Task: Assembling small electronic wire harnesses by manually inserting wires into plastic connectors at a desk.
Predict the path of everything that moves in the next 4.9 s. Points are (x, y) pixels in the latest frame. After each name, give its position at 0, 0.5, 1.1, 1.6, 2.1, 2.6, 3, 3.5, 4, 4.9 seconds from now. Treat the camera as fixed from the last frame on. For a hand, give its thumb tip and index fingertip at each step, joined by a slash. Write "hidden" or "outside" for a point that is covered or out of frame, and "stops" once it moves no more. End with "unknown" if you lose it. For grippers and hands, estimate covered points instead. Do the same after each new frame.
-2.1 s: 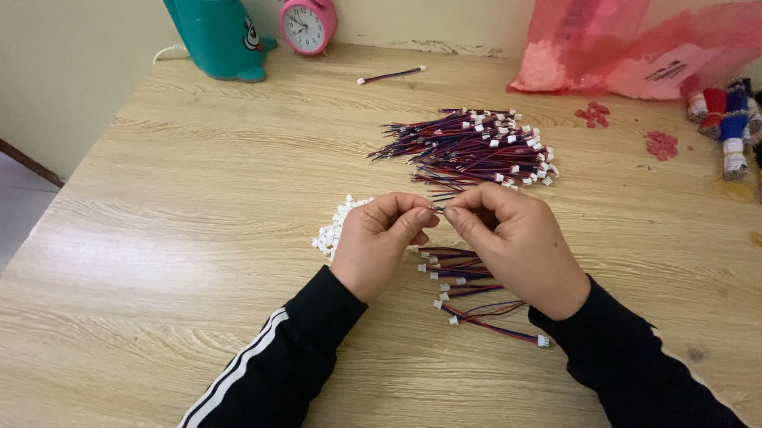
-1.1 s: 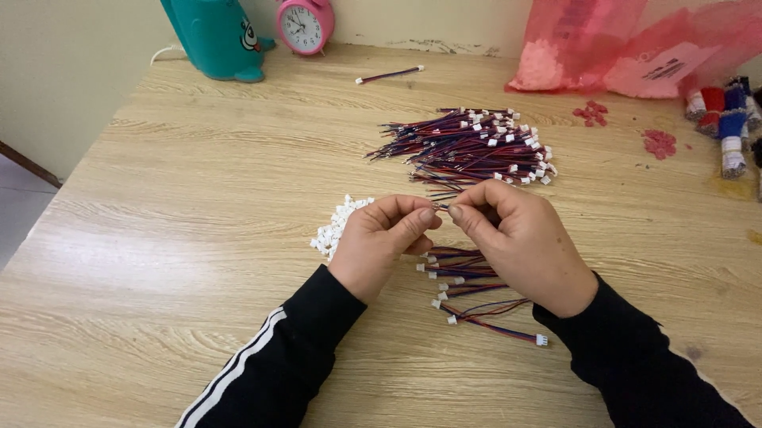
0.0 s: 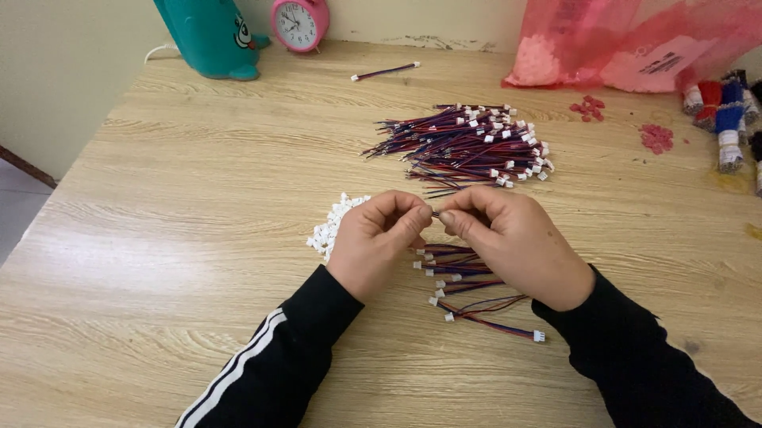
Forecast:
small white plastic connector: hidden hidden hidden hidden hidden hidden (368, 210) (431, 214) (438, 221) hidden
left hand: (427, 209)/(429, 214) (425, 205)/(430, 211) (426, 207)/(429, 213) (412, 209)/(417, 213) (353, 192)/(355, 188) (368, 197)/(361, 203) (382, 202)/(375, 203) (428, 220)/(427, 203) (434, 220)/(436, 220) (429, 216)/(432, 218)
right hand: (447, 211)/(433, 213) (447, 212)/(439, 216) (446, 213)/(439, 222) (433, 219)/(434, 220) (451, 209)/(453, 216) (452, 206)/(455, 215) (451, 211)/(454, 223) (457, 222)/(451, 226) stops

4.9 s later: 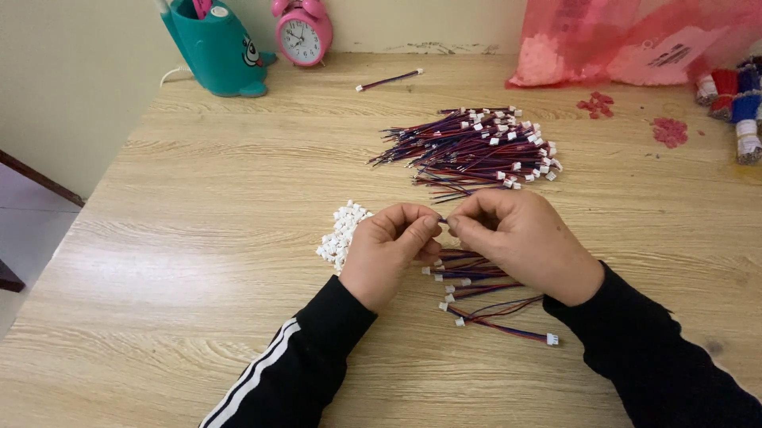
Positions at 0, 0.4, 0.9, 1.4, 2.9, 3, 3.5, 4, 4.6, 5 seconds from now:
left hand: (432, 219)/(436, 221) (430, 215)/(435, 216) (431, 217)/(435, 217) (427, 212)/(431, 212) (427, 212)/(439, 217) (428, 214)/(441, 217) (424, 214)/(437, 213) (419, 214)/(429, 206) (422, 218)/(431, 212) (422, 219)/(431, 213)

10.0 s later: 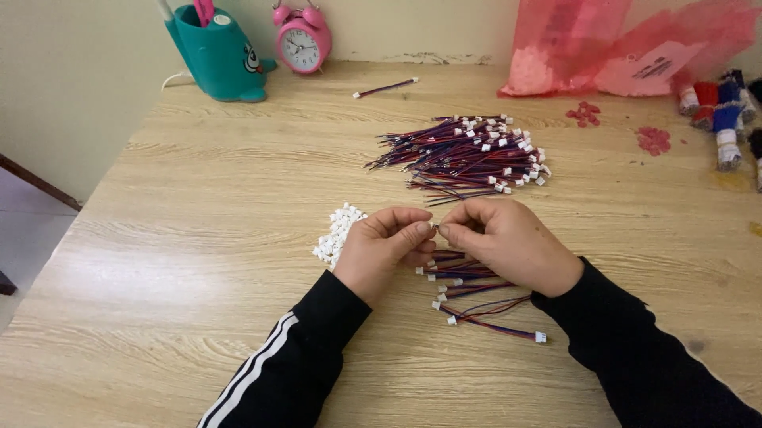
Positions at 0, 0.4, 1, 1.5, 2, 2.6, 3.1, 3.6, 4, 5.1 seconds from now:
red, blue and black wire harness: (437, 226) (439, 229) (435, 227) (435, 224) (433, 225) (437, 222) (437, 226) (443, 237) (461, 250) (431, 225)
small white plastic connector: (431, 225) (434, 228) (429, 224) (428, 222) (427, 224) (426, 221) (423, 222) (427, 229) (425, 228) (417, 217)
left hand: (426, 227)/(428, 218) (430, 229)/(431, 225) (421, 223)/(425, 219) (422, 223)/(425, 217) (421, 221)/(425, 220) (419, 218)/(423, 216) (417, 219)/(423, 216) (421, 226)/(425, 222) (421, 226)/(426, 220) (414, 216)/(419, 209)

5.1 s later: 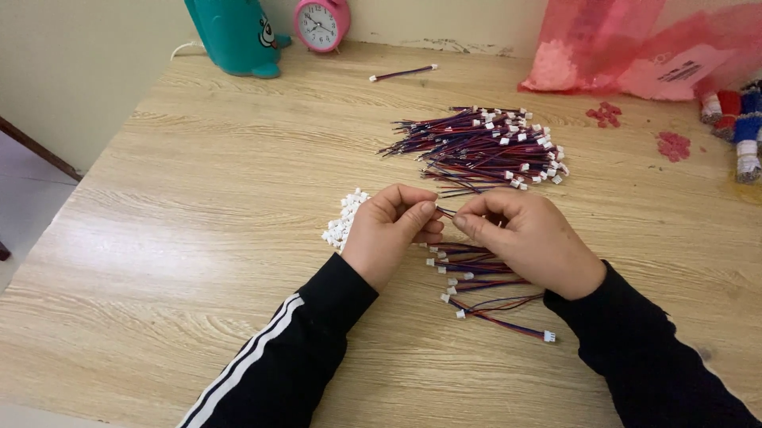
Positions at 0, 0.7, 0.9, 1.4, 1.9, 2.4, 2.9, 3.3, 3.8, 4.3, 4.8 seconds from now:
red, blue and black wire harness: (450, 214) (449, 209) (447, 203) (453, 209) (458, 208) (470, 213) (493, 223) (475, 246) stops
small white plastic connector: (435, 206) (436, 202) (435, 197) (441, 207) (445, 207) (441, 213) (441, 219) (433, 229) (423, 243) stops
red, blue and black wire harness: hidden hidden hidden hidden hidden (479, 187) (479, 187) (475, 188) (474, 176) (465, 219) (458, 218)
left hand: (429, 205)/(434, 198) (432, 202)/(436, 199) (429, 196)/(434, 192) (437, 204)/(439, 203) (439, 204)/(443, 202) (435, 214)/(436, 209) (438, 217)/(437, 215) (448, 226)/(448, 225) (427, 195)/(425, 169) (457, 221)/(460, 213) (455, 216)/(456, 219)
right hand: (464, 220)/(456, 220) (451, 219)/(451, 222) (453, 213)/(450, 209) (457, 214)/(447, 216) (457, 209)/(449, 214) (454, 219)/(451, 220) (502, 218)/(490, 219) (494, 204)/(502, 191) (508, 190)/(510, 171) (461, 224)/(461, 216) (464, 221)/(457, 211)

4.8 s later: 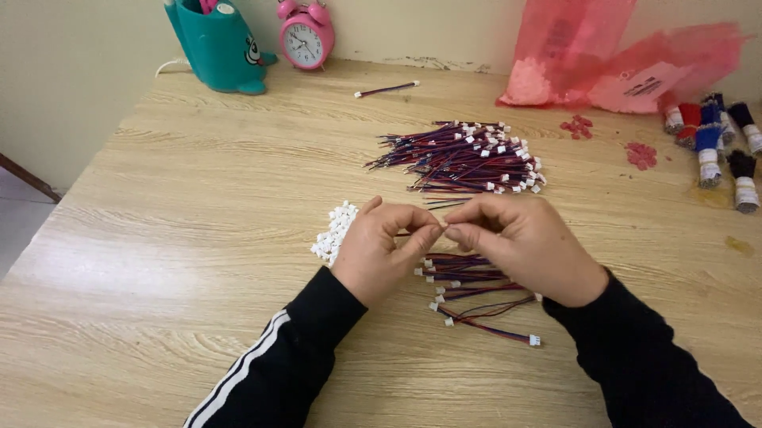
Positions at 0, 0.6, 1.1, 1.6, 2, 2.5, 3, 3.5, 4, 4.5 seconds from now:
red, blue and black wire harness: (443, 228) (452, 217) (424, 227) (430, 211) (429, 211) (427, 208) (430, 205) (425, 206) (426, 203) (420, 204)
left hand: (439, 227)/(441, 229) (405, 219)/(405, 228) (409, 228)/(414, 230) (407, 207)/(415, 207) (419, 214)/(417, 215) (414, 205)/(418, 211) (414, 206)/(421, 206) (407, 204)/(416, 208) (410, 201)/(415, 202) (408, 205)/(414, 202)
right hand: (448, 231)/(441, 222) (493, 205)/(492, 177) (432, 227)/(425, 229) (445, 213)/(441, 222) (446, 210)/(439, 217) (444, 210)/(439, 214) (451, 205)/(444, 209) (443, 205)/(437, 208) (442, 200)/(436, 204) (426, 201)/(418, 199)

